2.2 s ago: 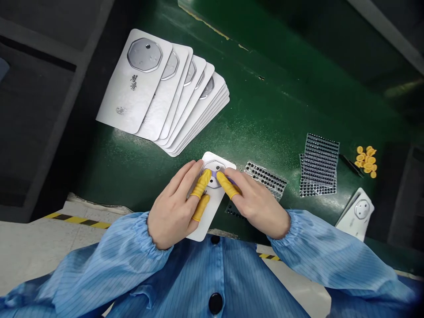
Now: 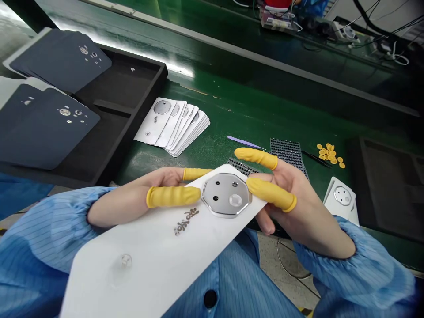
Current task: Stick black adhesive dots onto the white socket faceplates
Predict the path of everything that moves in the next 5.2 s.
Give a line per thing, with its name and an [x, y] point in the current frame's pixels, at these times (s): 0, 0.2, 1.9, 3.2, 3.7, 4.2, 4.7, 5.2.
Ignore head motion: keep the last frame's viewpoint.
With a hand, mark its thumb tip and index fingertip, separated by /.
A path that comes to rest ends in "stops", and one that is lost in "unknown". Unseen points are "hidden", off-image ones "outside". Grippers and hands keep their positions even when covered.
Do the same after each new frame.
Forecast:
white faceplate with octagonal silver panel: [174, 231] [182, 235] [155, 139] [168, 125] stops
white faceplate with octagonal silver panel: [155, 121] [155, 121] hidden [200, 194] [212, 200] [212, 204] [213, 198] [211, 198]
left hand: [200, 184]/[200, 172] [221, 219]/[224, 220] [171, 136]/[167, 118] [201, 190]/[176, 159] [216, 204]/[204, 170] [214, 199]/[204, 169] [217, 193]/[211, 171] [217, 194]/[216, 191]
right hand: [246, 184]/[235, 157] [244, 183]/[237, 155] [247, 189]/[247, 176] [228, 185]/[224, 177] [221, 206]/[215, 192] [217, 207]/[212, 185] [231, 192]/[245, 168] [226, 200]/[240, 177]

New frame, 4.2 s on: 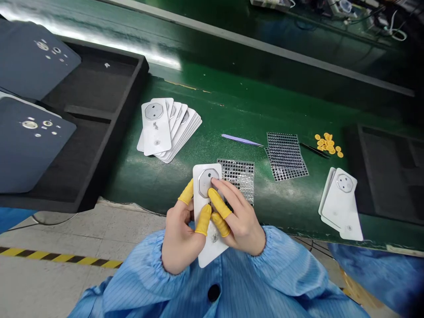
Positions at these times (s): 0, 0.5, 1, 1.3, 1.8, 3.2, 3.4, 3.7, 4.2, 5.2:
white faceplate with octagonal silver panel: [211, 215] [211, 212] [211, 211] [212, 208] [181, 197] [206, 194] [174, 206] [211, 230] [216, 230] [222, 226]
partly used clear sheet of black dots: [237, 179] [237, 179] [237, 179] [237, 179] [236, 180] hidden hidden [249, 171] stops
left hand: [212, 208]/[199, 176] [215, 205]/[206, 180] [215, 206]/[214, 202] [218, 203]/[215, 197] [186, 181]/[177, 173] [217, 191]/[216, 177] [185, 180]/[168, 154] [215, 208]/[213, 195] [220, 221]/[225, 207] [222, 208]/[224, 197]
right hand: [216, 217]/[208, 194] [229, 199]/[243, 173] [225, 210]/[238, 187] [225, 205]/[235, 184] [230, 194]/[226, 183] unknown

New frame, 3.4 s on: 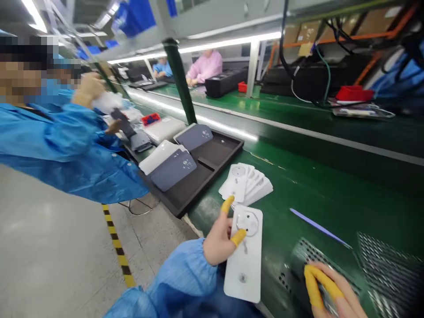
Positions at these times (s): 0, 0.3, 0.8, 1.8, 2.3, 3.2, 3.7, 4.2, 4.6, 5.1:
white faceplate with octagonal silver panel: [244, 252] [278, 296] [279, 312] [282, 312] [280, 304] [280, 294] [273, 281] [323, 315] outside outside
partly used clear sheet of black dots: hidden [328, 263] [328, 263] [328, 263] [328, 263] [328, 263] [328, 263] [328, 263] [328, 263] [323, 276]
left hand: [254, 234]/[242, 205] [281, 281]/[280, 266] [283, 302]/[295, 286] [288, 288]/[291, 277] [297, 285]/[296, 281] [289, 279]/[289, 277] [284, 257]/[283, 261] [276, 246]/[272, 239] [243, 181]/[234, 169] [240, 185]/[225, 167]

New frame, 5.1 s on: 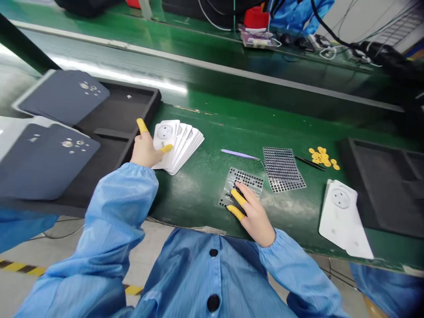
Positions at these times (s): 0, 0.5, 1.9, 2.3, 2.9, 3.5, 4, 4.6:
white faceplate with octagonal silver panel: [163, 144] [152, 146] [206, 194] [208, 192] [208, 192] [206, 195] [196, 189] [195, 190]
purple tweezers: [240, 155] [240, 155] [230, 193] [225, 197] [227, 198] [241, 160] [240, 147] [240, 147]
partly used clear sheet of black dots: [241, 190] [240, 189] [245, 183] [245, 183] [245, 183] [245, 183] [249, 184] [247, 189]
left hand: [171, 147]/[145, 132] [163, 151]/[148, 129] [207, 211]/[206, 191] [206, 211]/[204, 196] [206, 208]/[207, 197] [206, 210]/[207, 198] [203, 208]/[204, 192] [238, 213]/[238, 207]
right hand: [231, 206]/[230, 190] [233, 203]/[229, 192] [239, 209]/[221, 204] [232, 207]/[212, 197] [226, 204]/[215, 203] [241, 163]/[232, 155] [246, 208]/[241, 199] [244, 212]/[237, 204]

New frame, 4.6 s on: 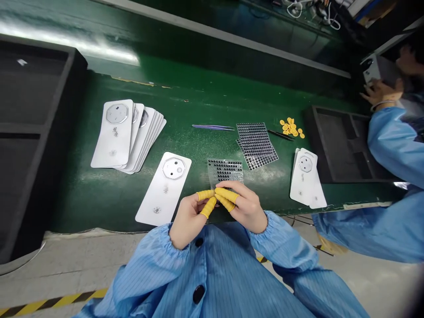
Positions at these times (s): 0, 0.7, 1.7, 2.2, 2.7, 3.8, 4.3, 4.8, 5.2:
white faceplate with octagonal silver panel: [165, 188] [166, 192] [186, 226] [190, 222] [194, 227] [192, 224] [175, 209] [174, 193] [174, 190]
purple tweezers: [213, 127] [213, 127] [213, 127] [213, 127] [213, 127] [213, 127] [213, 127] [220, 125] [210, 175]
left hand: [219, 201]/[219, 193] [167, 190]/[137, 164] [197, 229]/[189, 202] [200, 230]/[192, 197] [207, 228]/[196, 194] [200, 206]/[206, 198] [196, 187]/[195, 191] [176, 179]/[179, 172] [172, 179]/[179, 179]
right hand: [225, 199]/[216, 194] [222, 190]/[216, 187] [199, 208]/[185, 202] [201, 222]/[187, 208] [215, 204]/[198, 191] [207, 194]/[211, 175] [210, 149]/[204, 137] [217, 130]/[210, 117] [221, 182]/[196, 172]

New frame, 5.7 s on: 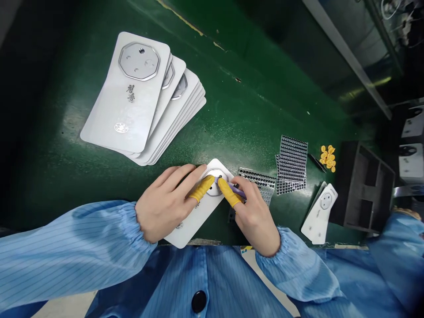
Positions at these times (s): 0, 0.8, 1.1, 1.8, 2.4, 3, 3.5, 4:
white faceplate with octagonal silver panel: [198, 204] [206, 208] [204, 212] [207, 224] hidden hidden hidden [332, 228]
purple tweezers: [238, 191] [257, 191] [240, 203] [242, 198] [265, 145] stops
left hand: [193, 191]/[196, 192] [192, 193]/[205, 184] [189, 193]/[204, 188] [199, 226]/[195, 190] outside unknown
right hand: [238, 199]/[219, 183] [259, 202]/[246, 187] [248, 215]/[224, 203] [251, 205]/[235, 193] [294, 222]/[259, 199] unknown

